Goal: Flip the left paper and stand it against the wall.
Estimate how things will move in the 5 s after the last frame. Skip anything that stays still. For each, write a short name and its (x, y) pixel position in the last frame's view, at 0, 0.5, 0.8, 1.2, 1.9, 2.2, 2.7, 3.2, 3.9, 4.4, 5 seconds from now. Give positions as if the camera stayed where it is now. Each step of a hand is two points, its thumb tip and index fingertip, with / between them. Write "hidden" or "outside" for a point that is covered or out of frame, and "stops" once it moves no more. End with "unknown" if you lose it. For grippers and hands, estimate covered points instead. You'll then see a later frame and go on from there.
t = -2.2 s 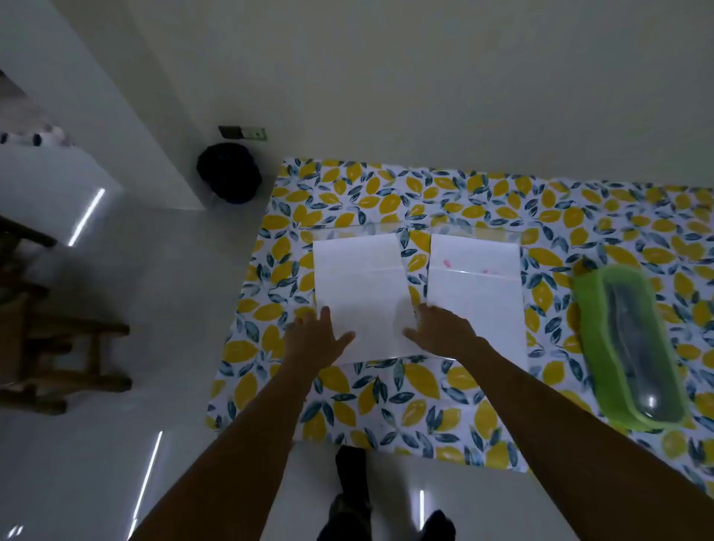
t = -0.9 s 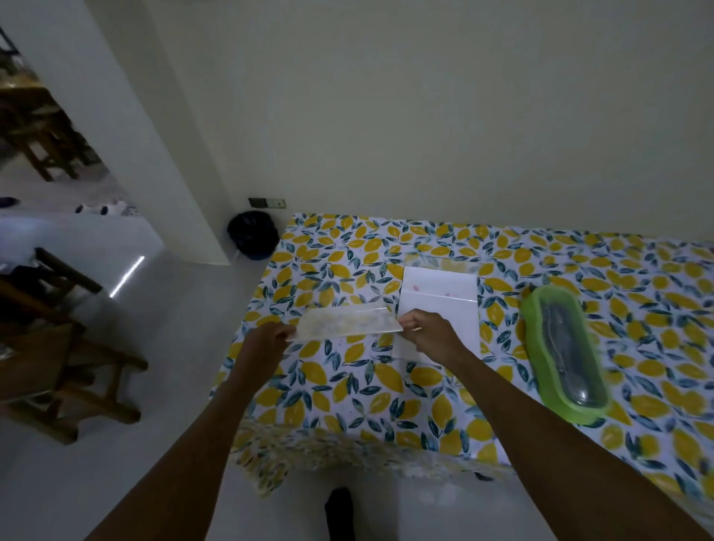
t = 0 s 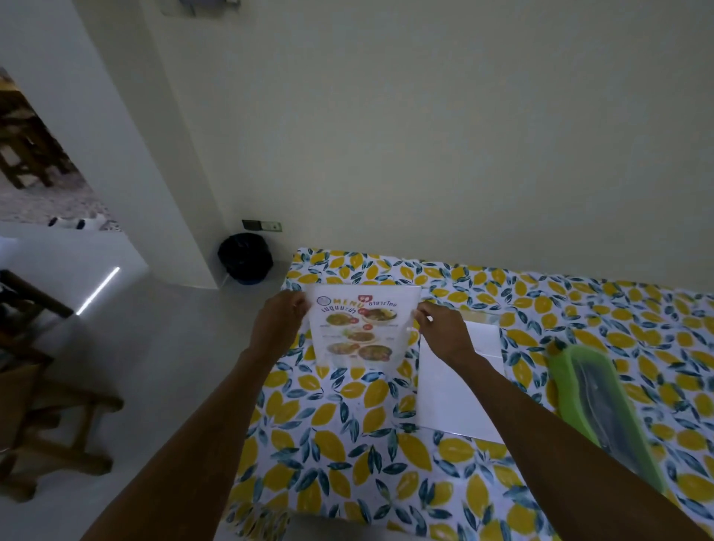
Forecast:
Chinese food menu in clear stand: (461, 374) (461, 374) (461, 374) (461, 374) (461, 374) (461, 374) (474, 383) (514, 418) (501, 339) (492, 332) (498, 331)
left hand: (306, 303)/(300, 316) (309, 290)/(312, 307) (313, 298)/(317, 317) (332, 325)/(314, 328) (436, 393)/(421, 399) (444, 406)/(428, 405) (421, 430)/(434, 409) (464, 420)/(463, 412) (467, 301)/(462, 304) (458, 301)/(452, 300) (470, 322)/(433, 307)
right hand: (417, 311)/(418, 321) (412, 309)/(412, 317) (415, 319)/(409, 324) (432, 327)/(428, 325) (507, 417)/(499, 415) (517, 434)/(514, 422) (550, 455)/(530, 426) (599, 454)/(597, 447) (568, 318)/(571, 329) (552, 316)/(551, 323) (555, 330)/(579, 316)

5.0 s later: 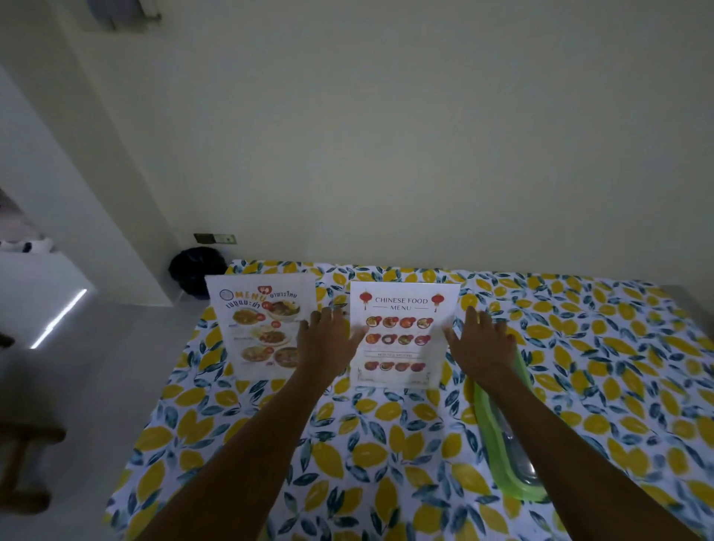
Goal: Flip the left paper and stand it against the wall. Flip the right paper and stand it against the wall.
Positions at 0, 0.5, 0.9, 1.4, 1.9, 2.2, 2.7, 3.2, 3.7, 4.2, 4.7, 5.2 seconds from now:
Thai food menu in clear stand: (264, 327) (264, 327) (264, 327) (264, 327) (272, 324) (261, 283) (254, 231) stops
left hand: (364, 326)/(335, 313) (322, 339)/(298, 304) (251, 374)/(226, 350) (231, 362)/(204, 353) (228, 349)/(215, 340) (218, 296)/(213, 295) (219, 244)/(214, 245) (222, 246)/(219, 246) (221, 246)/(212, 243) (222, 242)/(209, 239) (247, 307)/(227, 289) (331, 370)/(310, 337)
right hand: (448, 328)/(474, 312) (386, 340)/(416, 307) (294, 376)/(326, 339) (299, 356)/(328, 337) (315, 345)/(320, 344) (301, 301)/(309, 300) (287, 253)/(292, 253) (285, 252)/(294, 251) (285, 254)/(297, 252) (271, 256)/(290, 242) (273, 319)/(290, 288) (406, 396)/(424, 362)

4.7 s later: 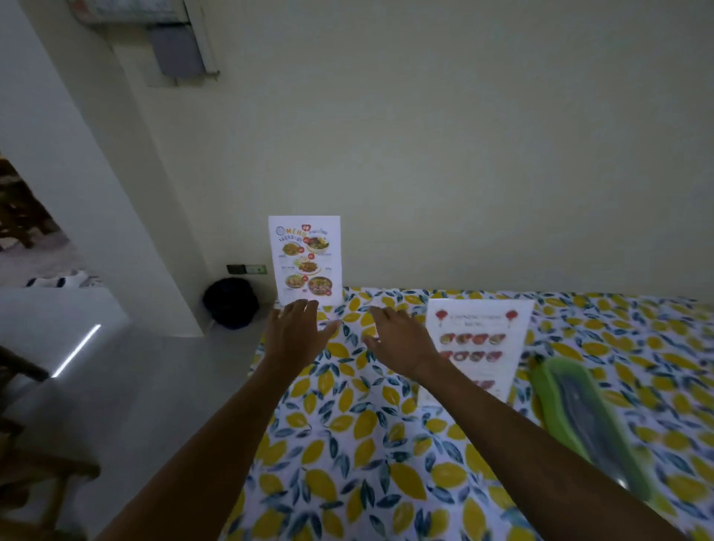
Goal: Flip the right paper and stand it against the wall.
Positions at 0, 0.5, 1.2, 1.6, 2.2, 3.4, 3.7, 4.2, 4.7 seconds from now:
Chinese food menu in clear stand: (475, 350) (475, 350) (475, 350) (466, 349) (518, 302) outside (705, 270) stops
left hand: (337, 324)/(312, 308) (429, 382)/(399, 352) (435, 359)/(406, 347) (433, 359)/(413, 361) (485, 311)/(466, 307) (688, 277)/(667, 277) (682, 276)/(659, 277) (684, 277)/(658, 269) (675, 269)/(664, 269)
right hand: (364, 334)/(374, 306) (504, 406)/(514, 374) (513, 372)/(524, 359) (510, 363)/(515, 365) (570, 318)/(574, 320) outside outside outside outside

